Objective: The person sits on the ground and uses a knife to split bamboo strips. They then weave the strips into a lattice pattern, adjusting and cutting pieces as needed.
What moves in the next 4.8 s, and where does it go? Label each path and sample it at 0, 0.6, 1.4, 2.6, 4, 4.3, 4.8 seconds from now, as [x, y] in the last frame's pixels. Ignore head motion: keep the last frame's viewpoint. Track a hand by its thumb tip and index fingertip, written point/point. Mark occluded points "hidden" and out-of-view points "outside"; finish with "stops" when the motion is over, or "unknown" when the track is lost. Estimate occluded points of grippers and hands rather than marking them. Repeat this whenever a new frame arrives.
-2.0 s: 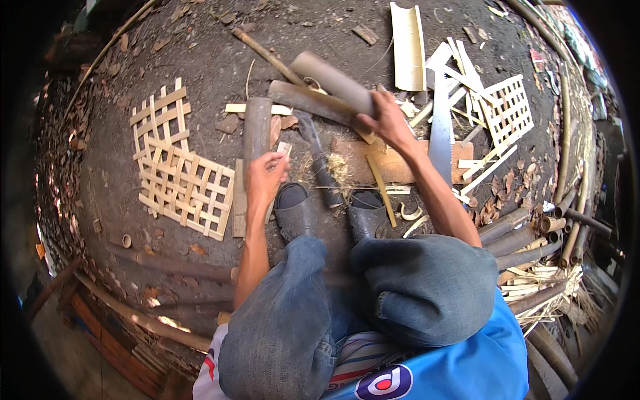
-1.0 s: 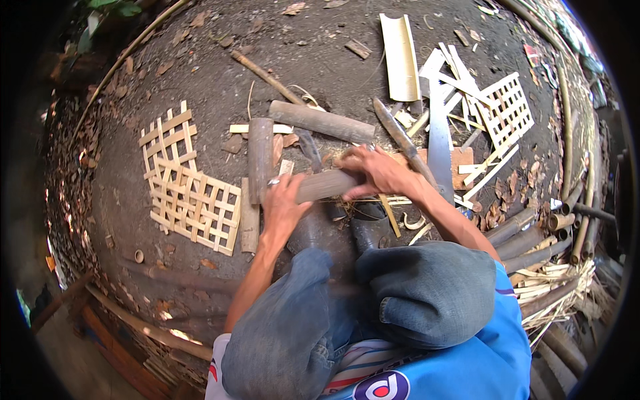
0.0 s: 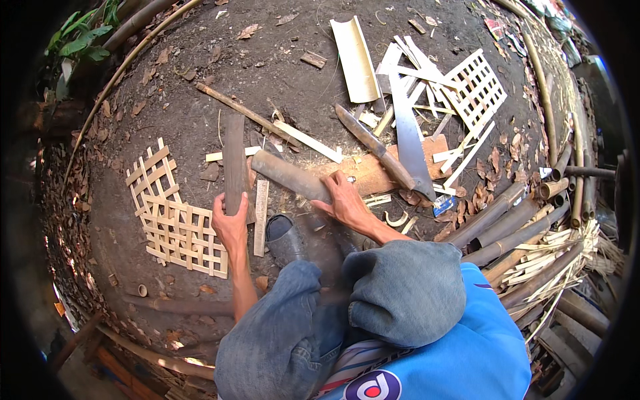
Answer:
split bamboo slab: [234, 163] [272, 165] [313, 180] stops
pale flat bamboo strip: [308, 141] [321, 111] [314, 189] [260, 239] [187, 231] stops
left hand: [243, 195]/[228, 196] [270, 196]/[251, 187] [257, 187]/[268, 181] [280, 235]/[272, 224] [197, 234]/[188, 232] stops
right hand: [316, 198]/[325, 180] [348, 142]/[346, 142] [354, 155]/[349, 150] [308, 211]/[302, 208] [320, 198]/[318, 196] stops

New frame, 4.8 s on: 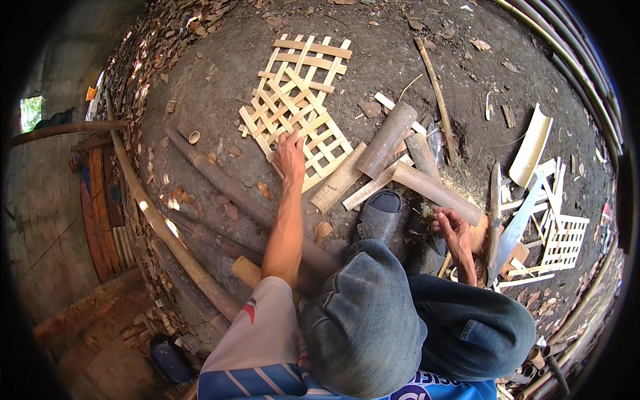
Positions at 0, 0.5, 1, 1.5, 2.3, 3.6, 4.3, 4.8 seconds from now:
split bamboo slab: [437, 193] [437, 193] [437, 193] [437, 193] [434, 194] [453, 170] [443, 169] [444, 170]
pale flat bamboo strip: [305, 131] [306, 131] [300, 128] [442, 191] [448, 208] [454, 179] [445, 178] [445, 177]
left hand: [303, 140]/[296, 132] [301, 140]/[294, 133] [300, 140]/[294, 132] [420, 188]/[423, 177] [385, 170]/[385, 159] [460, 174]/[448, 175] [453, 182]/[445, 175] [456, 183]/[449, 177]
right hand: [439, 214]/[434, 210] [440, 214]/[435, 210] [439, 211]/[434, 208] [468, 212]/[462, 211] [476, 222]/[477, 221] [467, 218]/[466, 217] [452, 222]/[445, 221] [451, 224]/[444, 220]

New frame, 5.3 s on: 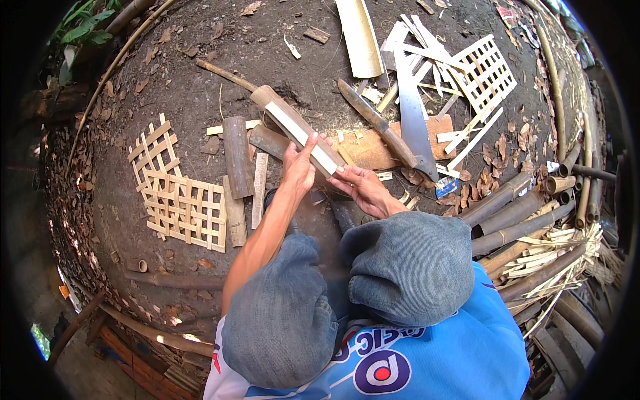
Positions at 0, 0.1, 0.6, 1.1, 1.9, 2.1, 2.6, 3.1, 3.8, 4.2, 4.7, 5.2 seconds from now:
split bamboo slab: [298, 132] [298, 132] [317, 137] [314, 151] [293, 149] [297, 156] [286, 153] [201, 165] [217, 154] [292, 133] [243, 125] [198, 146]
grey-brown bamboo half section: [275, 144] [275, 144] [275, 144] [275, 144] [275, 144] [275, 144] [275, 144] [277, 147] [239, 158] [221, 165] stops
thick brown bamboo tube: [238, 157] [238, 157] [238, 157] [238, 157] [238, 157] [238, 157] [238, 157] [238, 157] [264, 142] [315, 126] [315, 150] [304, 145]
pale flat bamboo strip: [302, 138] [302, 138] [314, 152] [304, 157] [276, 164] [286, 162] [272, 167] [195, 175] [211, 162] [281, 139] [236, 133] [195, 160]
left hand: [315, 135]/[310, 133] [316, 135]/[311, 133] [324, 164]/[325, 155] [307, 175]/[289, 149] [283, 169]/[276, 141] [291, 169]/[284, 139] [276, 175]/[267, 151] [210, 190]/[189, 178] [225, 186]/[206, 169] [285, 161]/[270, 128] [252, 150]/[227, 130] [215, 176]/[190, 159]
right hand: [340, 170]/[333, 170] [340, 170]/[333, 170] [345, 134]/[347, 133] [321, 126]/[324, 126] [301, 127]/[307, 126] [312, 127]/[315, 128] [298, 137]/[305, 134] [288, 164]/[290, 139] [303, 153]/[272, 133] [358, 139]/[339, 115] [355, 173]/[342, 150] [334, 165]/[326, 142]

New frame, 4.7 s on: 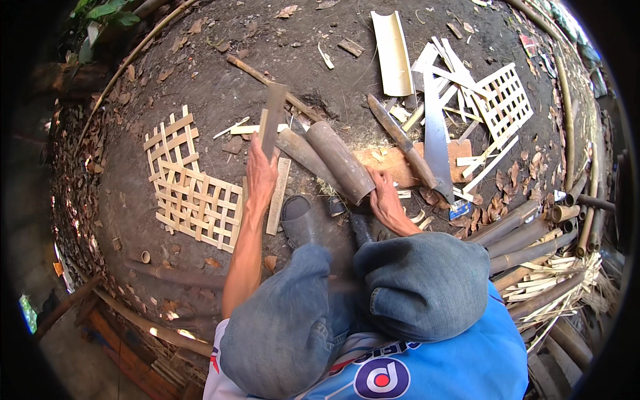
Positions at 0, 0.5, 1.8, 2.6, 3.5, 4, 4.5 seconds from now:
split bamboo slab: [271, 128] [223, 143] [331, 167] [324, 151] [332, 151] [328, 150] [325, 149]
thick brown bamboo tube: [340, 162] [329, 155] [340, 170] stops
pale flat bamboo strip: [262, 135] [217, 157] [316, 173] [310, 155] [319, 150] [310, 155] [306, 155]
left hand: [276, 154]/[254, 131] [237, 176]/[212, 156] [315, 178]/[317, 150] [310, 160]/[317, 131] [329, 166]/[327, 128] [331, 157]/[328, 132] [327, 160]/[324, 137]
right hand: [376, 188]/[366, 165] [356, 178]/[351, 155] [356, 151]/[363, 145] [352, 133]/[365, 128] [359, 132]/[381, 123] [448, 178]/[451, 174] [431, 206]/[444, 192]

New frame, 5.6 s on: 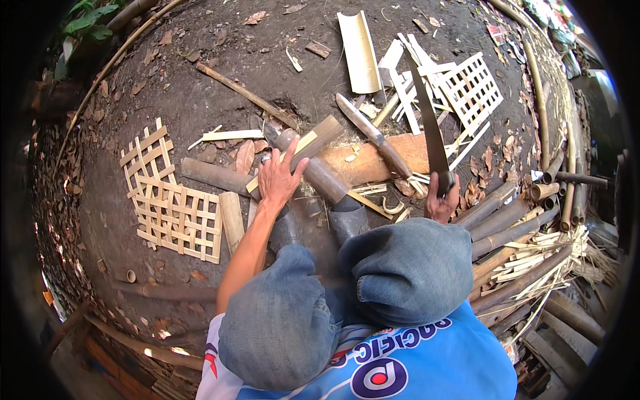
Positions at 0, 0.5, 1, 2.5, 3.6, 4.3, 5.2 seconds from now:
pale flat bamboo strip: [282, 161] [282, 161] [282, 161] [279, 163] [288, 161] [286, 160] [228, 159]
hand saw: [432, 132] [346, 160] [336, 164] [332, 164] [324, 143] [326, 121] [389, 121]
left hand: [306, 162]/[297, 138] [308, 162]/[300, 137] [309, 162]/[300, 137] [305, 161]/[295, 139] [314, 161]/[305, 139] [308, 156]/[300, 134] [287, 151]/[271, 123]
right hand: [434, 176]/[436, 174] [374, 205]/[374, 186] [371, 218]/[368, 192] [365, 212]/[362, 184] [356, 188]/[353, 161] [359, 166]/[357, 151] [382, 170]/[382, 163]

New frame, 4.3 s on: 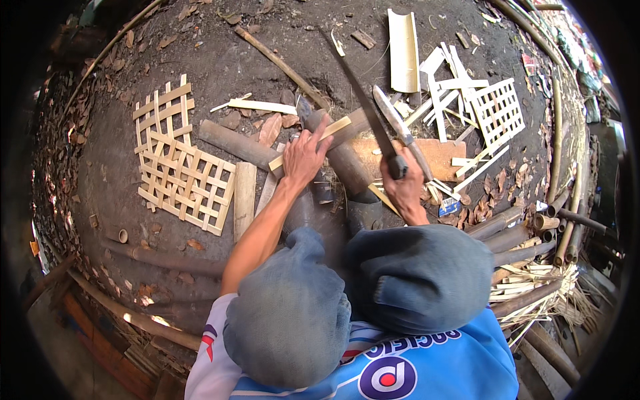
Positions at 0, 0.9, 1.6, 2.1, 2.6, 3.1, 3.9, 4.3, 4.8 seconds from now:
split bamboo slab: [322, 140] [327, 139] [323, 136] [328, 136] [311, 114] [275, 77] [253, 64] [250, 62] [258, 69]
thick brown bamboo tube: [341, 155] [341, 155] [341, 155] [341, 155] [341, 155] [341, 155] [341, 155] [341, 155] [314, 141]
pale flat bamboo strip: [310, 142] [254, 128] stops
hand saw: [368, 108] [455, 129] [441, 152] [390, 151] [390, 111] [405, 122] stops
black-handled knife: [318, 172] [318, 172] [318, 172] [318, 172] [318, 172] [318, 172] [368, 91] [352, 101] [352, 101]
left hand: [331, 141]/[326, 119] [319, 131]/[302, 101] [337, 138]/[317, 119] [347, 142]/[321, 112] [315, 132]/[296, 101] [291, 92]/[256, 70] [272, 80]/[230, 54] [269, 78]/[227, 53] [276, 88]/[237, 62]
right hand: [384, 160]/[385, 146] [404, 169]/[405, 162] [394, 189]/[402, 170] [399, 191]/[404, 178] [401, 158]/[402, 134] [324, 195]/[307, 180] [377, 131]/[393, 101] [326, 180]/[339, 148] [325, 167]/[318, 139]

